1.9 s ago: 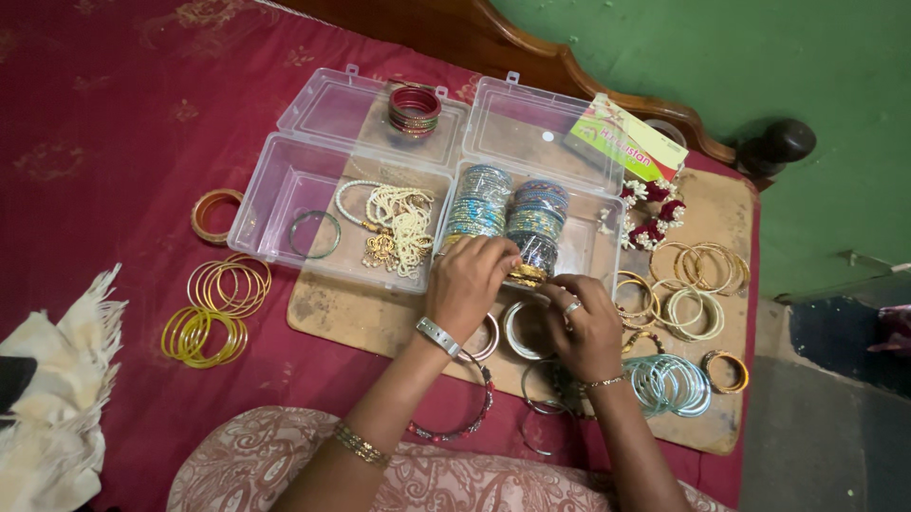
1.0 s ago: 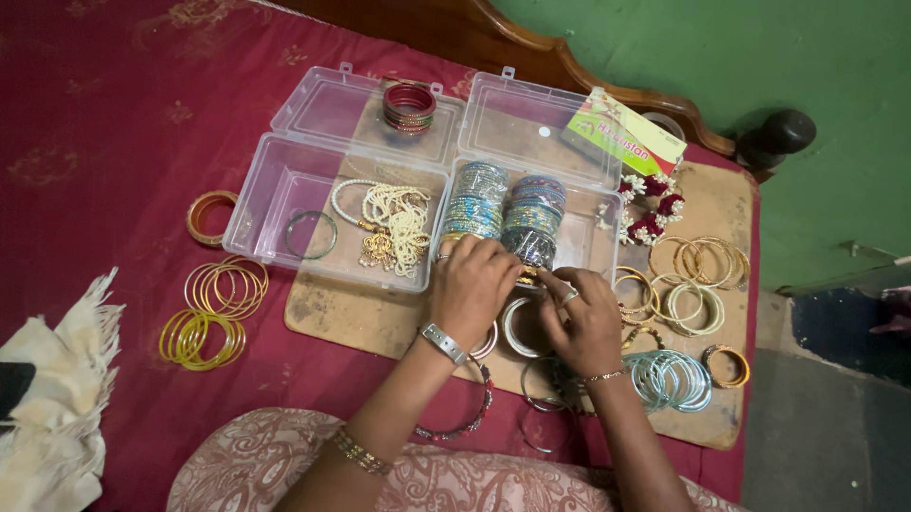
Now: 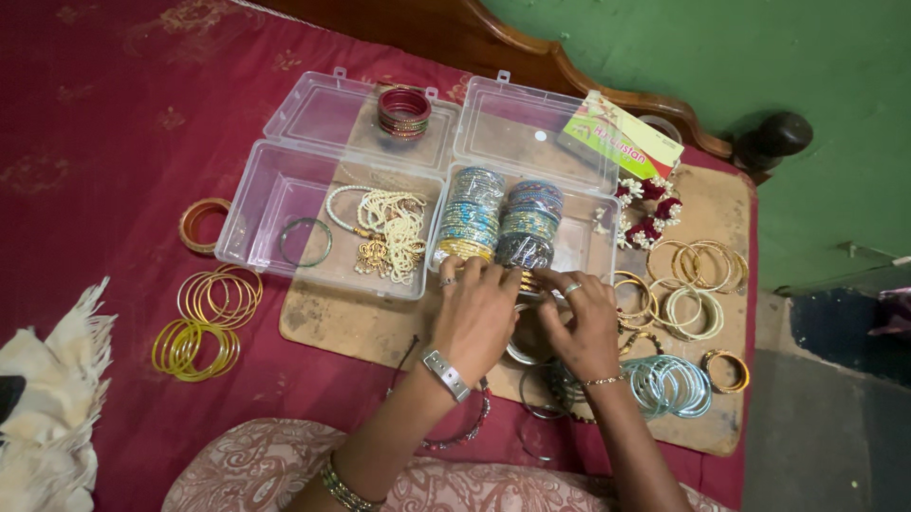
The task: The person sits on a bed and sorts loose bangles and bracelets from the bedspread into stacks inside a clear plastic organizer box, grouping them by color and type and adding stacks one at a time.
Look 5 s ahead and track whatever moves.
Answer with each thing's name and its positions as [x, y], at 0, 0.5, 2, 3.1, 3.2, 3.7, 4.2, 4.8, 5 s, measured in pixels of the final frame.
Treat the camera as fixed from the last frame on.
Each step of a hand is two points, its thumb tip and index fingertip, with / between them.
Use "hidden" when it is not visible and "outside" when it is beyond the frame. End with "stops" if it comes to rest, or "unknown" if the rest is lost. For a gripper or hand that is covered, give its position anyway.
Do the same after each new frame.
right hand: [544, 302]/[541, 271] [550, 304]/[543, 283] [550, 305]/[549, 293] [545, 301]/[541, 284] [544, 304]/[540, 285] [543, 316]/[534, 284] [540, 324]/[530, 285] [557, 308]/[545, 275] [550, 310]/[540, 275]

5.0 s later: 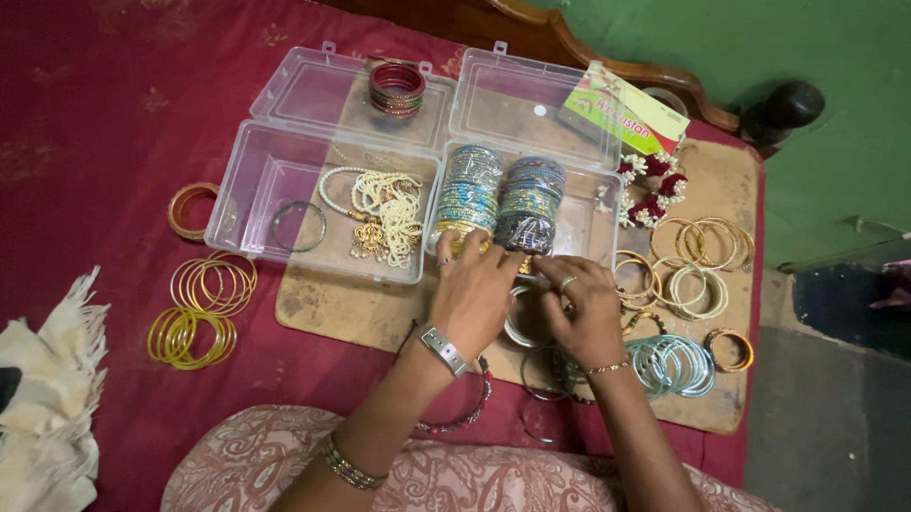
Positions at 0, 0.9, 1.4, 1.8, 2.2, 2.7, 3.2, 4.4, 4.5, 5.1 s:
left hand: [513, 293]/[519, 252] [516, 300]/[505, 265] [511, 290]/[495, 264] [517, 296]/[499, 272] [509, 283]/[494, 261] [509, 277]/[494, 264] [513, 282]/[499, 265] [485, 239]/[427, 178] [487, 243]/[435, 178] [486, 247]/[438, 181]
right hand: [549, 292]/[539, 257] [556, 292]/[555, 259] [564, 291]/[561, 255] [559, 291]/[559, 257] [552, 299]/[550, 262] [554, 298]/[565, 254] [551, 303]/[564, 249] [571, 238]/[582, 202] [558, 223]/[574, 191] [500, 231]/[526, 184]

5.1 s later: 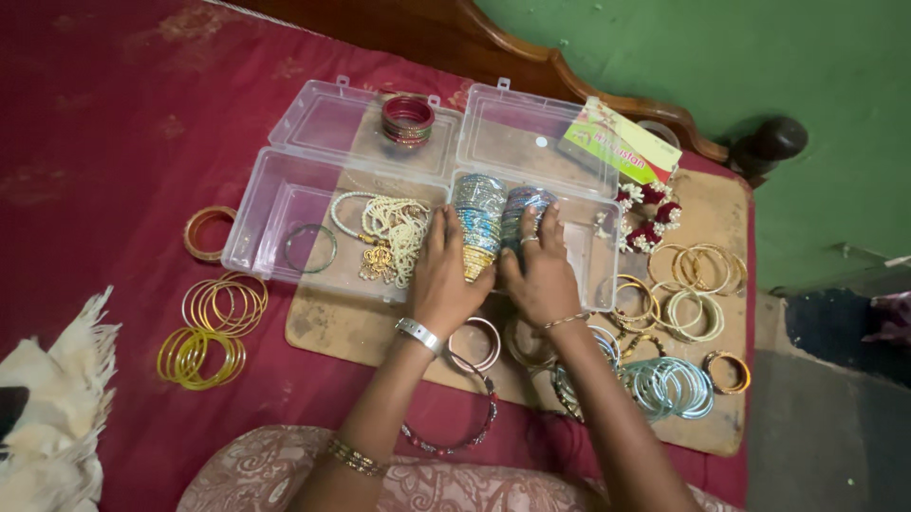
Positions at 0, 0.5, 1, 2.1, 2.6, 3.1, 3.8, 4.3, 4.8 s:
teal bangle set: [670, 388] [670, 388] [670, 388] [670, 388] [692, 398] [698, 400] [686, 370] [622, 371] [576, 382]
left hand: [492, 266]/[445, 203] [494, 266]/[447, 201] [497, 268]/[452, 203] [634, 409]/[654, 384] [681, 433]/[665, 397] [683, 425]/[665, 418] [702, 392]/[688, 371] [629, 381]/[623, 376] [592, 398]/[587, 391]
right hand: [505, 252]/[529, 206] [571, 214]/[560, 208] [586, 216]/[598, 205] [731, 381]/[732, 382] [724, 387]/[729, 399] [763, 373]/[766, 375] [746, 374]/[742, 337] [598, 410]/[616, 341] [548, 417]/[565, 349]

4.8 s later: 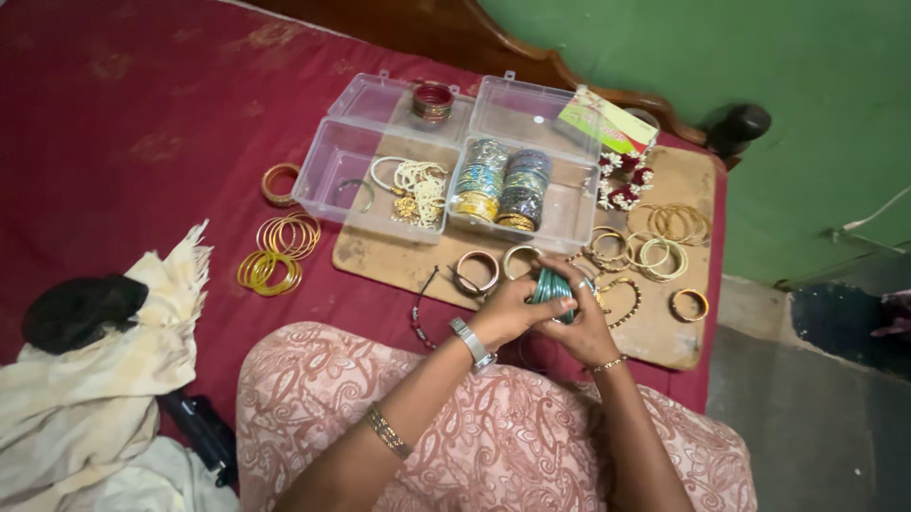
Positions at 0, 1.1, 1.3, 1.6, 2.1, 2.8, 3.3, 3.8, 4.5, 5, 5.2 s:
teal bangle set: [554, 292] [431, 239] [384, 213] [266, 184] [143, 202] [156, 198] [292, 189] [488, 247] [507, 228] [486, 206] [485, 207]
yellow bangle set: [269, 272] [269, 272] [269, 272] [269, 272] [261, 266] [288, 267] [417, 235] [601, 269] [640, 249] [565, 213] [559, 218]
left hand: [566, 304]/[566, 306] [446, 241]/[450, 227] [400, 217]/[407, 206] [284, 178]/[292, 179] [162, 190]/[174, 193] [178, 186]/[186, 188] [316, 188]/[313, 170] [507, 257]/[512, 255] [513, 225]/[522, 205] [492, 210]/[506, 216] [492, 209]/[506, 216]
right hand: [531, 321]/[544, 262] [420, 266]/[431, 206] [374, 251]/[387, 179] [371, 198]/[377, 183] [261, 284]/[235, 254] [291, 283]/[302, 270] [415, 240]/[418, 231] [609, 275]/[605, 273] [642, 250]/[635, 251] [567, 230]/[581, 224] [568, 238]/[574, 232]

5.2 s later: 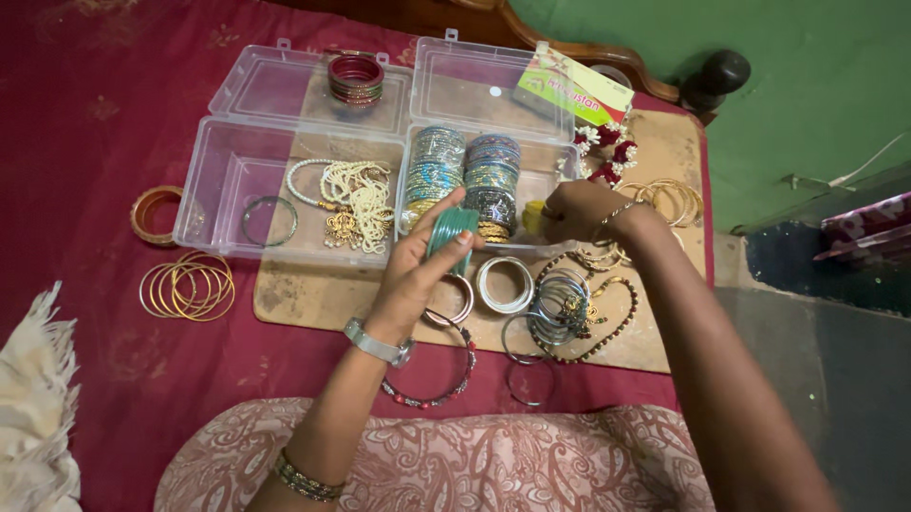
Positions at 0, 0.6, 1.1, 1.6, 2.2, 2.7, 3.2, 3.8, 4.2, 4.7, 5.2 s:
teal bangle set: [453, 236] [454, 235] [454, 234] [452, 238] [520, 205] [573, 186] [565, 167] [559, 186] [563, 204] [534, 221] [538, 221]
left hand: [462, 237]/[480, 239] [462, 239]/[479, 241] [462, 237]/[479, 239] [461, 238]/[478, 241] [535, 203]/[544, 199] [588, 203]/[572, 198] [564, 189]/[545, 171] [554, 201]/[542, 176] [542, 221]/[541, 190] [559, 215]/[539, 192] [555, 235]/[532, 215]
right hand: [548, 238]/[553, 227] [543, 237]/[544, 230] [524, 237]/[541, 229] [523, 221]/[538, 213] [599, 227]/[602, 228] [632, 247]/[626, 252] [629, 249]/[624, 255] [626, 244]/[623, 247] [626, 237]/[623, 241] [624, 232]/[621, 234] [618, 229]/[615, 233]

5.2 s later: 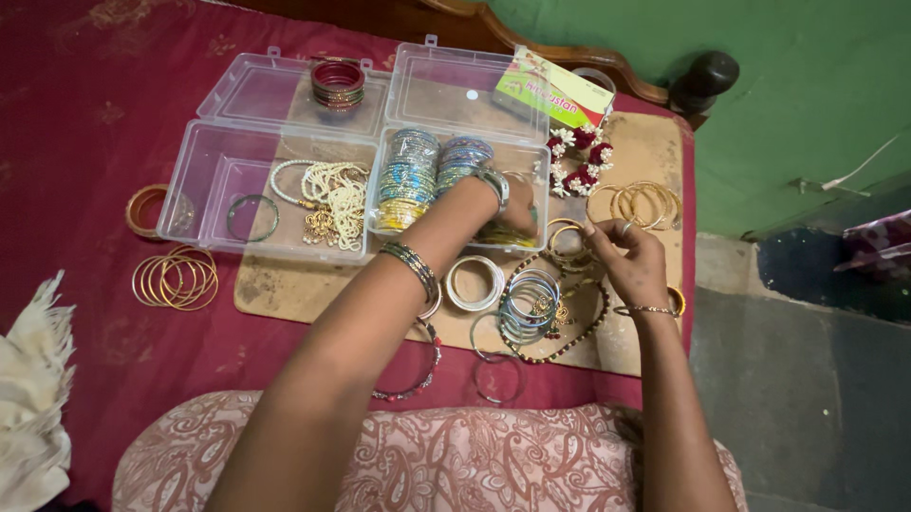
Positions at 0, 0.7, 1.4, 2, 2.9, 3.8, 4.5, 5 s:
cream bangle set: [626, 242] [626, 242] [626, 242] [626, 242] [626, 247] [689, 236] [554, 157] [381, 186]
left hand: [531, 237]/[512, 219] [535, 231]/[521, 218] [548, 202]/[530, 196] [541, 206]/[527, 201] [535, 177]/[513, 199] [675, 293]/[680, 192] [569, 185]/[551, 136] [410, 195]/[389, 160]
right hand: [589, 232]/[589, 236] [584, 232]/[583, 235] [643, 218]/[639, 221] [670, 238]/[674, 225] [629, 264]/[630, 270] [658, 251]/[662, 251] [627, 216]/[621, 208] [542, 187]/[543, 176]

